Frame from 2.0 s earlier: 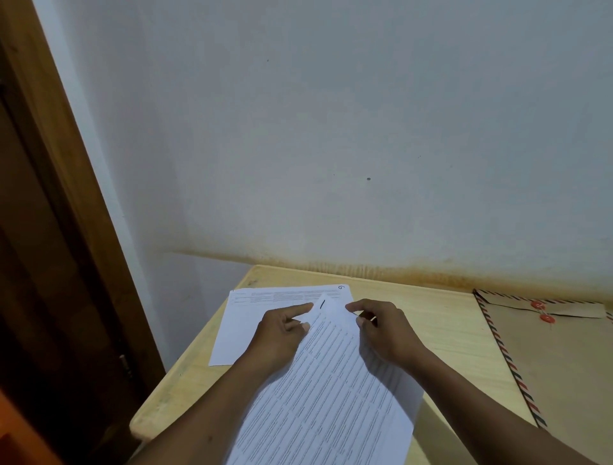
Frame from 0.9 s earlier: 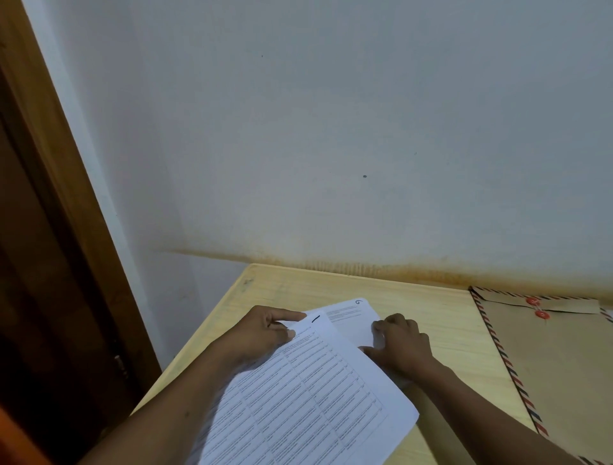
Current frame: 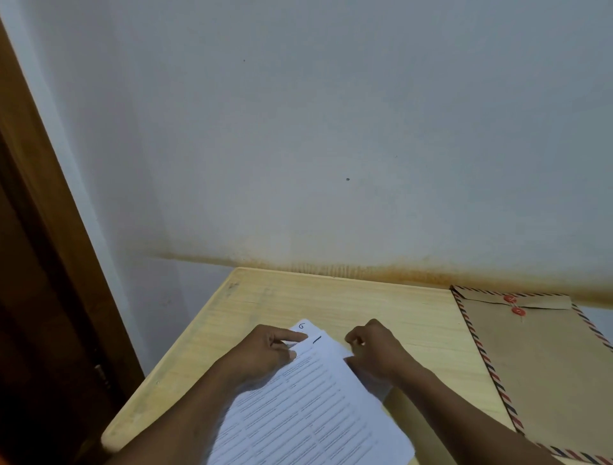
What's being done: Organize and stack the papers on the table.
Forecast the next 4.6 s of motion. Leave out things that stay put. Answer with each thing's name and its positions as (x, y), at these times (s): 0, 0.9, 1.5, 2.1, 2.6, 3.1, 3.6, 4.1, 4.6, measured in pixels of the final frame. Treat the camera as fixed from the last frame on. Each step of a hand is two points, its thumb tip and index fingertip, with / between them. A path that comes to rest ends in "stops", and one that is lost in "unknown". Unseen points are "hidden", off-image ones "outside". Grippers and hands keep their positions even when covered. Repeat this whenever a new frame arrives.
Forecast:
stack of white printed papers: (305, 417) (292, 397) (305, 391) (305, 392) (306, 394) (306, 394) (311, 388) (307, 378) (303, 379)
white printed sheet marked 5: (308, 334) (318, 310) hidden hidden hidden hidden hidden hidden hidden
left hand: (294, 357)/(306, 344) (275, 331)/(286, 314) (290, 320)/(301, 301) (290, 324)/(300, 308) (294, 322)/(302, 308) (296, 320)/(300, 303) (298, 313)/(304, 299) (285, 298)/(288, 284) (282, 302)/(287, 281)
right hand: (342, 359)/(346, 339) (366, 331)/(353, 331) (344, 322)/(351, 337) (344, 325)/(355, 343) (338, 326)/(324, 308) (335, 323)/(322, 307) (351, 316)/(335, 309) (369, 315)/(356, 311) (381, 320)/(360, 306)

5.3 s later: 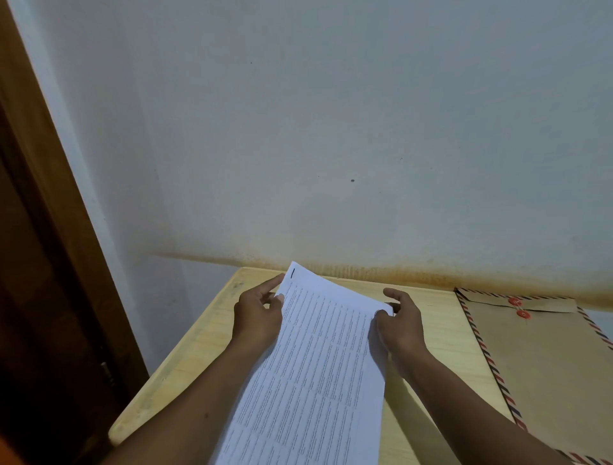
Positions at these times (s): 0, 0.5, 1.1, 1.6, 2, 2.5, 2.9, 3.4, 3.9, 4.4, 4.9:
stack of white printed papers: (308, 374) (314, 375) (328, 388) (335, 384) (355, 338) (377, 274) (383, 285) (382, 283) (381, 281) (385, 284) (368, 290)
left hand: (277, 294)/(284, 274) (278, 295)/(284, 271) (311, 312)/(324, 290) (317, 299)/(324, 280) (322, 251)/(321, 229) (324, 228)/(312, 208) (321, 228)/(310, 205) (323, 228)/(312, 207) (322, 228)/(309, 206) (324, 228)/(312, 205) (316, 218)/(307, 197)
right hand: (383, 314)/(383, 290) (385, 320)/(385, 296) (358, 293)/(347, 291) (357, 291)/(344, 289) (360, 234)/(346, 229) (363, 195)/(339, 192) (358, 196)/(338, 192) (365, 198)/(340, 191) (359, 201)/(337, 190) (355, 210)/(340, 191) (362, 197)/(344, 181)

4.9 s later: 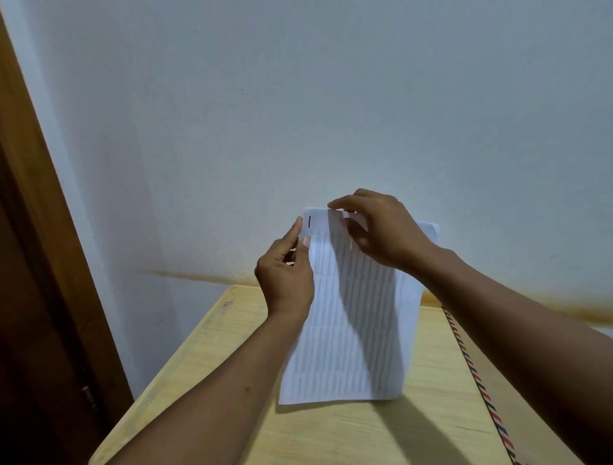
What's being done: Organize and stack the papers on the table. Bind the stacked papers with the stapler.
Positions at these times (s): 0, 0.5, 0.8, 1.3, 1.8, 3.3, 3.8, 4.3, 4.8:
stack of white printed papers: (354, 309) (350, 323) (345, 324) (338, 328) (338, 352) (444, 463) outside outside outside
light blue stapler: hidden hidden hidden hidden hidden outside outside outside (556, 370)
left hand: (303, 238)/(295, 218) (290, 244)/(283, 225) (288, 250)/(281, 231) (283, 252)/(277, 233) (302, 258)/(302, 243) (428, 360)/(434, 350) (487, 381)/(498, 375) (513, 393)/(523, 386) (486, 367)/(496, 356)
right hand: (347, 219)/(331, 203) (400, 235)/(386, 217) (400, 246)/(383, 228) (399, 250)/(384, 226) (380, 262)/(368, 252) (469, 370)/(459, 367) (604, 462)/(574, 445) outside (544, 360)/(536, 367)

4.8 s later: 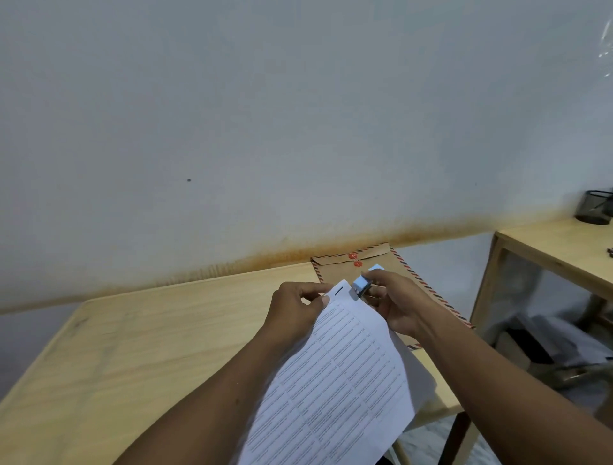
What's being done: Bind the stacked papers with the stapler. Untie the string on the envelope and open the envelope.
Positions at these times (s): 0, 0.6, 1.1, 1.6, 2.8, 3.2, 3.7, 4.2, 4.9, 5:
stack of white printed papers: (333, 383) (318, 373) (304, 372) (234, 374) (231, 377) (221, 361) stops
light blue stapler: (367, 281) (331, 270) (320, 270) (263, 266) (229, 292) stops
brown envelope with striped border: (388, 292) (388, 292) (388, 292) (388, 292) (388, 292) (382, 299) (386, 352) (388, 355) (386, 346) (386, 348)
thin envelope string: hidden hidden hidden hidden hidden hidden (348, 288) (351, 296) (340, 276) (344, 277)
left hand: (325, 295)/(331, 284) (304, 289)/(308, 278) (294, 291)/(298, 280) (190, 302)/(199, 298) (192, 326)/(188, 319) (269, 302)/(266, 287) (334, 309)/(326, 287) (336, 312)/(324, 291) (336, 304)/(330, 290) (335, 304)/(329, 290)
right hand: (360, 276)/(360, 283) (324, 268)/(326, 274) (311, 267)/(317, 268) (256, 271)/(255, 249) (245, 291)/(239, 276) (342, 294)/(345, 286) (348, 340)/(346, 332) (352, 298)/(356, 304) (334, 253)/(332, 263) (340, 255)/(338, 264)

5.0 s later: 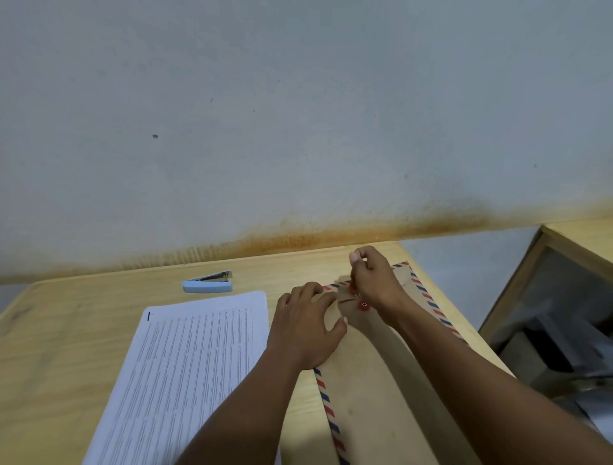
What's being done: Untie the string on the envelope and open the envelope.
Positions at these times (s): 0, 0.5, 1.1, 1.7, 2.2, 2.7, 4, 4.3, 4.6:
brown envelope with striped border: (400, 369) (404, 371) (402, 373) (397, 368) (403, 372) (398, 367) (208, 282) (119, 340) (36, 349)
thin envelope string: (356, 280) (366, 283) (358, 288) (353, 287) (363, 281) hidden hidden (85, 438) (85, 438)
left hand: (343, 315)/(336, 292) (343, 313)/(335, 289) (343, 312)/(335, 290) (343, 313)/(336, 289) (343, 313)/(336, 289) (333, 309)/(335, 292) (204, 156)/(197, 137) (131, 255)/(112, 210) (94, 322)/(87, 284)
right hand: (354, 252)/(350, 263) (378, 266)/(382, 268) (352, 268)/(357, 280) (338, 267)/(339, 275) (370, 272)/(367, 277) (352, 264)/(356, 242) (266, 157)/(259, 162) (163, 236)/(153, 234) (132, 287)/(118, 287)

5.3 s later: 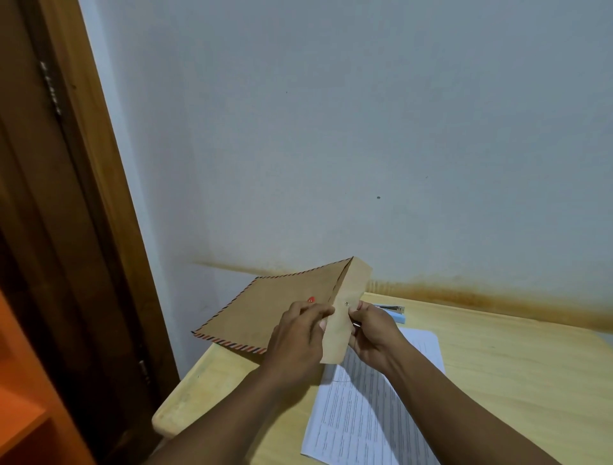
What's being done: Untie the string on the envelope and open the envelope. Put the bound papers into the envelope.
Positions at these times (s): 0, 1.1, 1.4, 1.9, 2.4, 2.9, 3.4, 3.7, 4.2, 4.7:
stack of white printed papers: (378, 398) (384, 393) (384, 401) (385, 400) (438, 363) (487, 272) (427, 288) (409, 283) (364, 312) (352, 310)
brown envelope with striped border: (283, 309) (259, 314) (262, 314) (270, 315) (272, 311) (279, 309) (277, 309) (268, 313) (279, 315) (283, 313)
left hand: (322, 318)/(333, 306) (304, 337)/(283, 304) (314, 337)/(291, 301) (326, 343)/(305, 300) (332, 337)/(307, 295) (342, 331)/(316, 290) (331, 338)/(316, 301) (341, 345)/(315, 304) (365, 346)/(336, 306) (369, 347)/(340, 311)
right hand: (353, 317)/(342, 307) (388, 348)/(390, 335) (400, 365)/(406, 342) (419, 379)/(428, 352) (495, 300)/(466, 300) (532, 216)/(489, 215) (491, 268)/(474, 267) (472, 269)/(452, 265) (386, 297)/(379, 284) (371, 302)/(367, 307)

